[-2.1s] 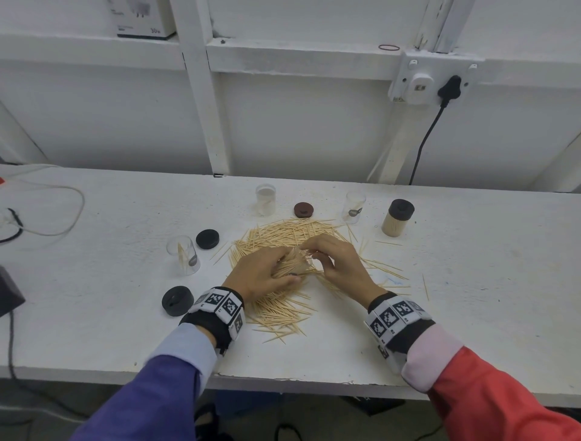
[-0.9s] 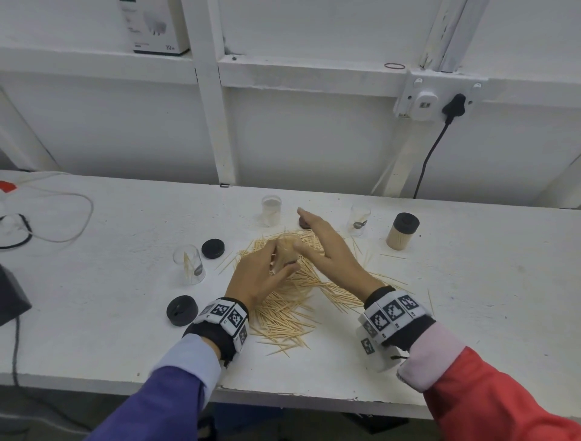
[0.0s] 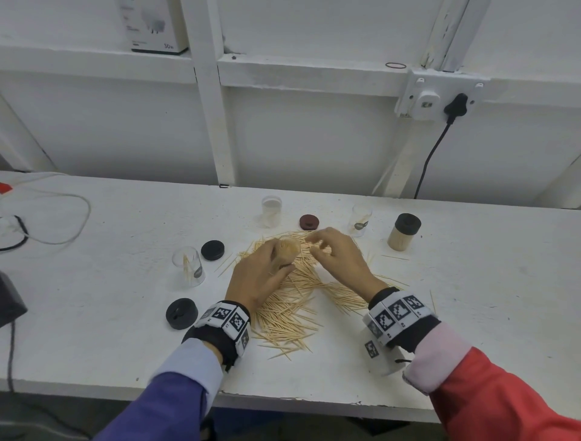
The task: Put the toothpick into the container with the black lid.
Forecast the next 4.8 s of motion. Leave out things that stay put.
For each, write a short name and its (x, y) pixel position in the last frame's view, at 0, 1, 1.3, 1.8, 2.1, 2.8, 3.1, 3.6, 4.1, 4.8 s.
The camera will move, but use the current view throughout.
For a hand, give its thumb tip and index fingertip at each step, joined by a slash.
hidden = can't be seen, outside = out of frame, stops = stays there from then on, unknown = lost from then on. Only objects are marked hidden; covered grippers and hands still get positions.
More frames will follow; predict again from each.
few toothpicks: hidden (318, 247) (300, 248) (292, 232) hidden hidden hidden hidden hidden hidden
right hand: (309, 248)/(305, 241) (320, 250)/(325, 252) (306, 243)/(308, 245) (290, 219)/(287, 217) (283, 251)/(278, 228) (295, 245)/(286, 229) (287, 253)/(277, 236) (311, 222)/(308, 212) (310, 219)/(304, 217) (305, 219)/(299, 215)

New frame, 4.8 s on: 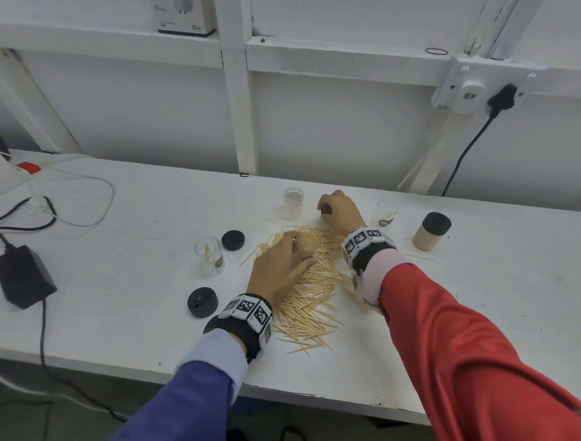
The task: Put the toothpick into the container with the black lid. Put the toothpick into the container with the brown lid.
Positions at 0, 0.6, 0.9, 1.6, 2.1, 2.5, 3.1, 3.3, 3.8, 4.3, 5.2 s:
clear container full of toothpicks: (305, 246) (303, 246) (305, 247) (333, 255) (450, 273) (457, 271) (460, 267) stops
round brown lid: (326, 209) (309, 229) (311, 231) (340, 239) (458, 254) (464, 254) stops
clear plastic container with dark label: (386, 215) (386, 215) (386, 215) (386, 215) (386, 215) (386, 215) (372, 213) (368, 212) (308, 249) stops
left hand: (316, 256)/(298, 239) (313, 251)/(298, 240) (316, 254)/(300, 247) (328, 266)/(317, 239) (316, 261)/(315, 246) (315, 261)/(315, 249) (313, 261)/(315, 247) (314, 263)/(316, 241) (309, 258)/(303, 231) (311, 261)/(304, 234) (311, 264)/(305, 237)
right hand: (327, 213)/(320, 209) (304, 228)/(298, 220) (311, 235)/(302, 221) (325, 254)/(324, 231) (446, 263)/(445, 250) (442, 257)/(458, 241) (388, 220)/(373, 213) (361, 217)/(362, 196) (332, 231)/(328, 214) (337, 253)/(327, 227) (329, 245)/(332, 240)

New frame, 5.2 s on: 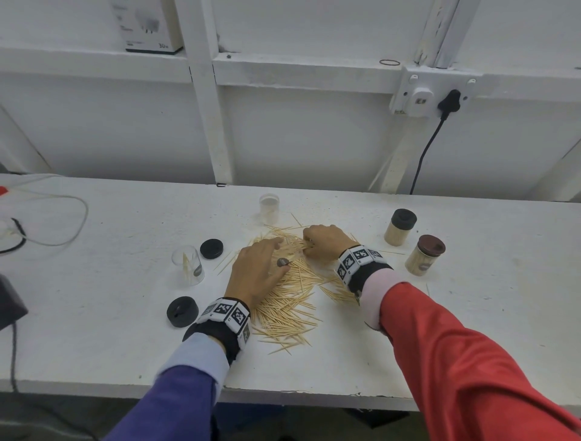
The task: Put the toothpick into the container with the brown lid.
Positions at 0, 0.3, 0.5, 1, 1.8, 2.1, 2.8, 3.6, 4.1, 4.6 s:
bunch of toothpicks: (303, 246) (304, 247) (307, 248) (313, 231) (299, 249) (297, 248) (292, 241) (284, 245) (285, 245) hidden
left hand: (288, 266)/(281, 240) (288, 266)/(280, 240) (288, 266)/(280, 240) (280, 262)/(273, 238) (284, 264)/(279, 240) (287, 266)/(281, 244) (285, 262)/(274, 238) (285, 258)/(273, 234) (284, 258)/(274, 232) (279, 263)/(270, 228)
right hand: (306, 247)/(309, 242) (308, 246)/(313, 245) (321, 255)/(318, 248) (321, 237)/(328, 239) (307, 253)/(312, 255) (305, 248)/(308, 249) (300, 241)/(292, 236) (288, 240)/(284, 237) (293, 225)/(289, 219) (291, 254)/(290, 231)

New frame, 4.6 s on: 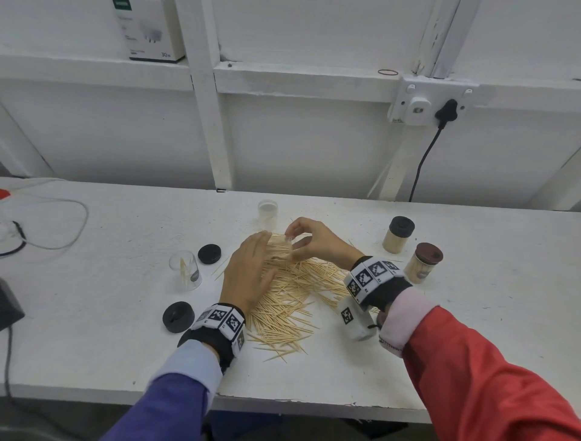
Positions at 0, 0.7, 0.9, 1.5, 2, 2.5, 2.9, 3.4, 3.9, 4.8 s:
bunch of toothpicks: hidden hidden hidden (284, 259) (289, 260) (298, 262) (310, 248) (301, 253) (293, 257) (296, 258)
left hand: (277, 269)/(268, 234) (273, 263)/(268, 240) (272, 261)/(263, 240) (270, 264)/(263, 241) (271, 264)/(264, 243) (271, 264)/(264, 243) (269, 263)/(263, 242) (275, 268)/(271, 246) (285, 272)/(279, 249) (284, 272)/(277, 248)
right hand: (288, 260)/(288, 237) (285, 248)/(282, 232) (305, 231)/(306, 222) (286, 267)/(287, 253) (292, 263)/(301, 259) (306, 263)/(314, 263) (320, 253)/(325, 254) (312, 258)/(318, 258) (304, 255)/(308, 254) (314, 260)/(316, 263)

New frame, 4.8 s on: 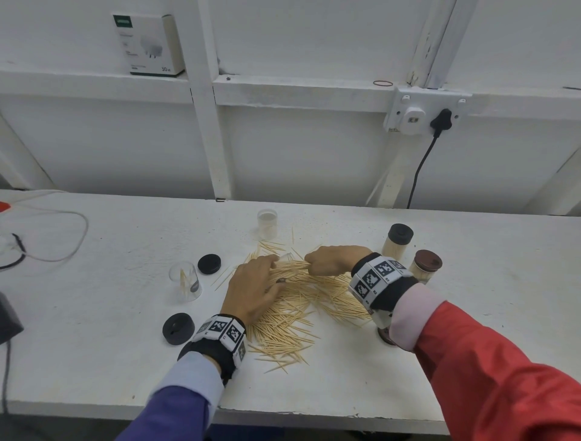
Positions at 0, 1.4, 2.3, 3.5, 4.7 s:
clear plastic container with dark label: (281, 271) (276, 270) (280, 269) (278, 261) (280, 259)
left hand: (284, 281)/(277, 257) (283, 276)/(271, 255) (286, 278)/(276, 255) (287, 273)/(271, 253) (281, 280)/(268, 243)
right hand: (314, 269)/(316, 272) (299, 262)/(287, 255) (298, 253)/(294, 243) (286, 248)/(285, 234) (293, 268)/(290, 246)

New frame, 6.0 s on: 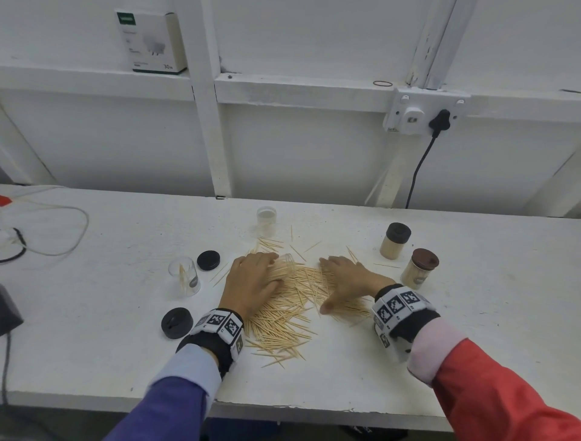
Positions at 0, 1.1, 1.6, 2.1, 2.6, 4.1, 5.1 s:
bunch of toothpicks: (321, 284) (322, 280) (316, 279) (315, 280) (315, 256) (299, 264) (289, 267)
left hand: (281, 279)/(276, 257) (285, 284)/(278, 262) (287, 286)/(279, 262) (288, 284)/(280, 260) (278, 281)/(272, 259) (287, 278)/(277, 255) (292, 284)/(280, 260)
right hand: (321, 309)/(321, 259) (328, 289)/(336, 285) (329, 277)/(328, 275) (329, 281)/(329, 281) (326, 263)/(333, 264) (314, 267)/(316, 267) (298, 264)/(301, 260)

